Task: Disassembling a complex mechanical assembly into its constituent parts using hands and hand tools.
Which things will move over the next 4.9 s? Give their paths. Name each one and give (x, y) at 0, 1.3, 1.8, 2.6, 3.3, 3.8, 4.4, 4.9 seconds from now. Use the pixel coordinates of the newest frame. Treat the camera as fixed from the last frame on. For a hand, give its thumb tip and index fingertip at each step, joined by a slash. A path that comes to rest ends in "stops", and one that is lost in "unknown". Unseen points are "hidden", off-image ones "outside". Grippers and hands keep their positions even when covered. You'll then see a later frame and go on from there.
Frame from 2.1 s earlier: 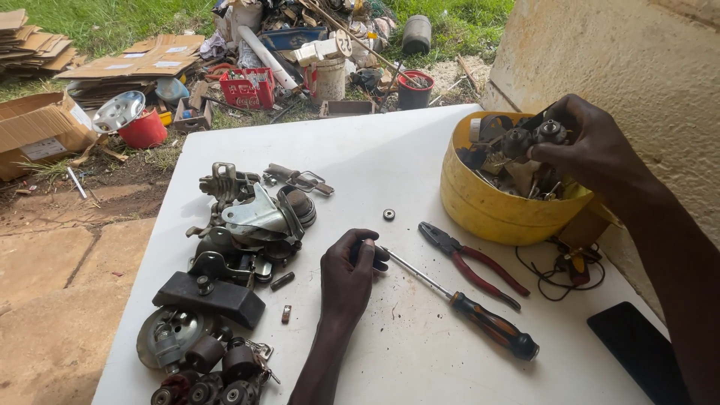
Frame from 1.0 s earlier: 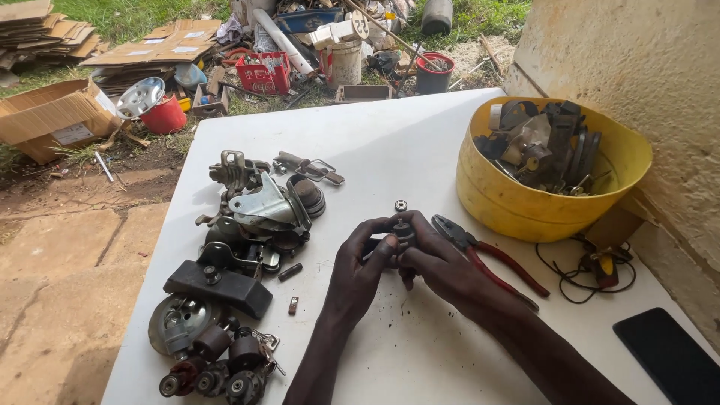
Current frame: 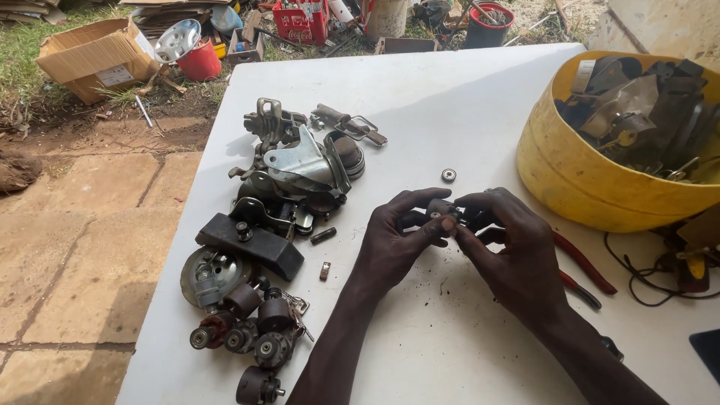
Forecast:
dark cylindrical motor rotor with shaft: (442, 214) (450, 214) (438, 205) (456, 224) (456, 230) (438, 216) stops
left hand: (451, 221)/(451, 193) (456, 227)/(451, 200) (439, 220)/(441, 198) (458, 245)/(466, 206) (460, 253)/(466, 216) (447, 231)/(445, 207) (447, 232)/(451, 205) (446, 225)/(446, 202)
right hand: (447, 228)/(455, 211) (456, 226)/(465, 214) (462, 219)/(460, 205) (458, 234)/(465, 217) (458, 239)/(460, 219) (463, 227)/(463, 214) (455, 233)/(450, 221) (468, 229)/(452, 210)

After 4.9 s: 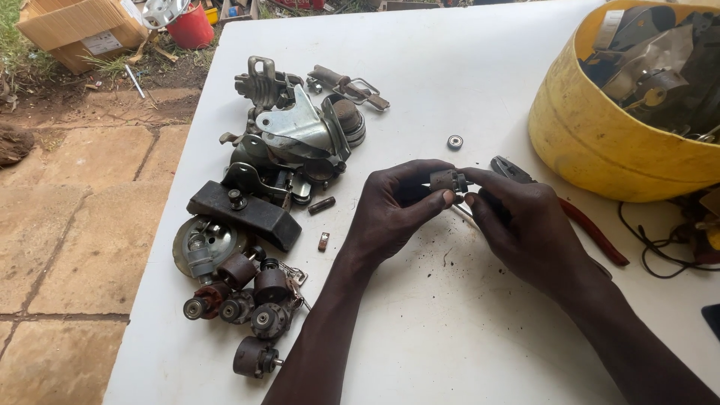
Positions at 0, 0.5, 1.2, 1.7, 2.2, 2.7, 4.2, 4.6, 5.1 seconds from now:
dark cylindrical motor rotor with shaft: (447, 182) (449, 180) (421, 175) (420, 175) (409, 171) (393, 178) (396, 176) (401, 176) (392, 187)
screwdriver with black and orange handle: (472, 222) (472, 222) (472, 222) (472, 222) (472, 222) (511, 239) (471, 275) (465, 273) (482, 278)
left hand: (452, 196)/(452, 172) (449, 185)/(454, 170) (418, 173)/(434, 161) (420, 172)/(431, 161) (403, 177)/(426, 162) (384, 171)/(406, 170) (384, 149)/(410, 164) (389, 150)/(413, 168) (387, 167)/(421, 160)
right hand: (474, 201)/(458, 180) (460, 203)/(459, 178) (482, 207)/(463, 196) (471, 206)/(455, 195) (674, 102)/(702, 105) (492, 224)/(496, 236) (465, 274)/(463, 298) (460, 271)/(460, 295) (478, 279)/(480, 308)

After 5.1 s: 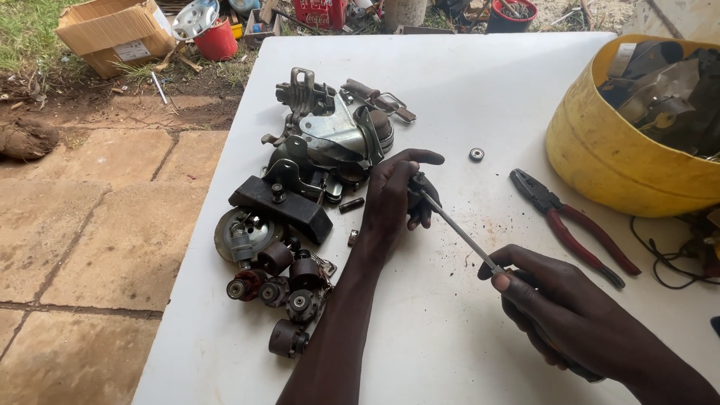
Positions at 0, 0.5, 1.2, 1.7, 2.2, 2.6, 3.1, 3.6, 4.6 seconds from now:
dark cylindrical motor rotor with shaft: (416, 189) (416, 189) (403, 184) (399, 185) (403, 185) (416, 173) (421, 179) (422, 179) (412, 180)
screwdriver with black and orange handle: (499, 273) (492, 282) (458, 288) (450, 293) (476, 284) (495, 272) (487, 273) (485, 275) (475, 286)
left hand: (414, 170)/(444, 166) (408, 145)/(435, 192) (384, 145)/(413, 184) (379, 146)/(406, 185) (378, 145)/(421, 181) (409, 164)/(430, 146) (409, 174)/(436, 158) (418, 167)/(441, 158) (393, 144)/(430, 180)
right hand: (495, 275)/(496, 303) (484, 286)/(472, 298) (448, 292)/(433, 300) (445, 291)/(421, 297) (473, 280)/(449, 286) (483, 269)/(465, 281) (480, 272)/(469, 290) (477, 276)/(469, 295) (468, 287)/(466, 315)

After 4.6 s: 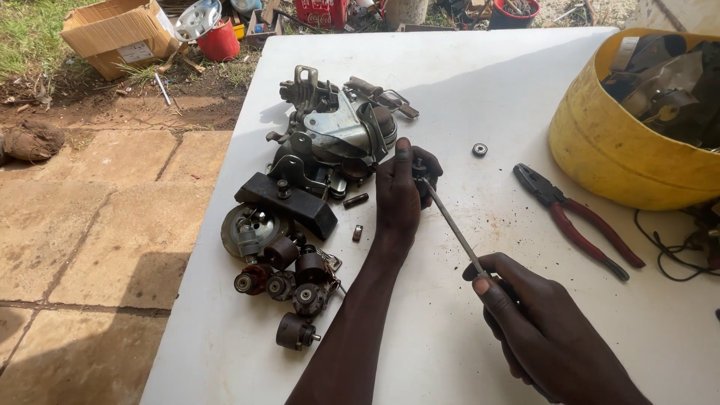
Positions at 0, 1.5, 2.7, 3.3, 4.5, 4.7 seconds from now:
dark cylindrical motor rotor with shaft: (420, 175) (405, 177) (397, 176) (419, 173) (467, 182) (472, 177)
screwdriver with black and orange handle: (485, 278) (465, 277) (460, 275) (537, 226) (542, 232) (542, 232)
left hand: (401, 140)/(438, 175) (391, 138)/(416, 181) (380, 138)/(408, 178) (402, 138)/(440, 163) (470, 201)/(482, 148) (478, 199)/(468, 145)
right hand: (477, 280)/(475, 308) (460, 280)/(440, 287) (460, 273)/(429, 264) (534, 246)/(536, 216) (478, 196)/(483, 188) (494, 186)/(492, 172)

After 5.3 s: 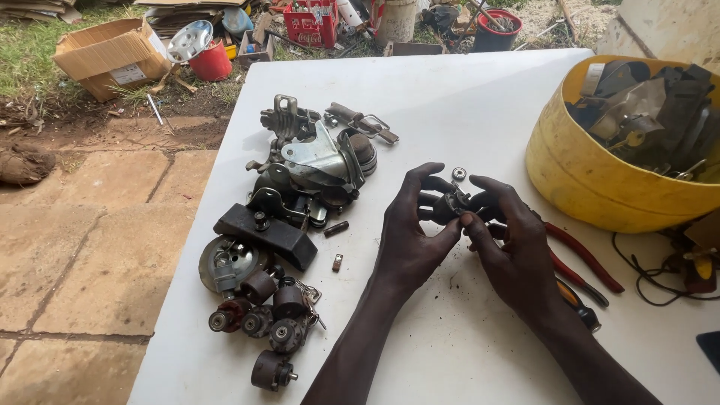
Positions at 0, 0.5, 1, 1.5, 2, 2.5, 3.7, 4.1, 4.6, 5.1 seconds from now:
dark cylindrical motor rotor with shaft: (452, 205) (450, 209) (461, 210) (490, 203) (234, 369) hidden hidden hidden (241, 348) (241, 348)
dark cylindrical motor rotor with shaft: hidden hidden hidden hidden hidden hidden (678, 113) (669, 83) (473, 193) (468, 206)
flat dark metal bracket: hidden hidden hidden hidden hidden hidden hidden (661, 131) (479, 233) (472, 234)
left hand: (461, 222)/(444, 164) (457, 230)/(454, 164) (464, 226)/(467, 191) (472, 230)/(471, 194) (449, 223)/(452, 197) (456, 221)/(463, 206) (459, 225)/(470, 220) (476, 217)/(480, 207) (463, 201)/(506, 209) (464, 204)/(475, 191)
right hand: (466, 214)/(471, 177) (470, 208)/(468, 191) (466, 216)/(462, 196) (480, 204)/(485, 186) (224, 404)/(179, 392) (194, 400)/(194, 381) (655, 136)/(663, 99) (695, 96)/(650, 83) (487, 207)/(495, 177) (478, 224)/(478, 206)

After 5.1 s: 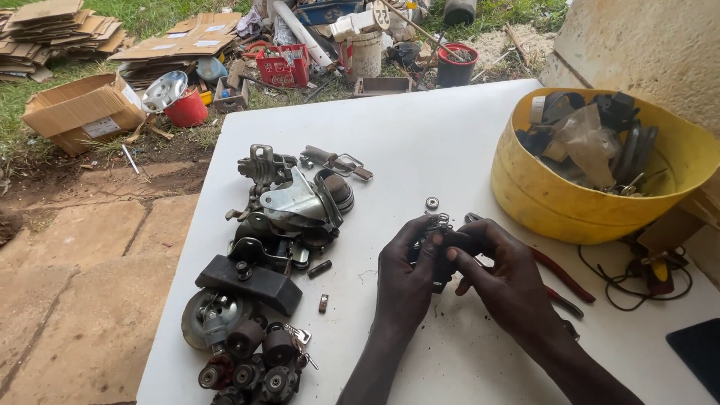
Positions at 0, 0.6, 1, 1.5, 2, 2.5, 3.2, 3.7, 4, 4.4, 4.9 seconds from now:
screwdriver with black and orange handle: (565, 326) (565, 326) (565, 326) (565, 326) (565, 326) (565, 326) (565, 326) (565, 326) (493, 279) (483, 269) (454, 311)
dark cylindrical motor rotor with shaft: (439, 234) (424, 229) (422, 228) (447, 244) (440, 247) (453, 253) (438, 250) (442, 251) (398, 240) (376, 240) (370, 244)
flat dark metal bracket: (446, 261) (451, 243) (474, 255) (491, 254) (513, 288) (502, 275) (626, 211) hidden hidden hidden hidden
left hand: (434, 233)/(443, 219) (419, 225)/(434, 216) (418, 224)/(431, 211) (460, 249)/(459, 224) (457, 256)/(447, 211) (464, 266)/(454, 219) (445, 256)/(448, 232) (448, 261)/(435, 217) (428, 235)/(418, 215) (353, 213)/(387, 220) (361, 221)/(389, 226)
right hand: (449, 250)/(449, 233) (472, 234)/(467, 233) (494, 213)/(474, 223) (459, 243)/(458, 227) (494, 217)/(489, 241) (484, 224)/(472, 230) (695, 60)/(680, 133) (533, 131)/(535, 107) (486, 274)/(497, 262) (476, 272)/(479, 278) (456, 307)/(438, 314)

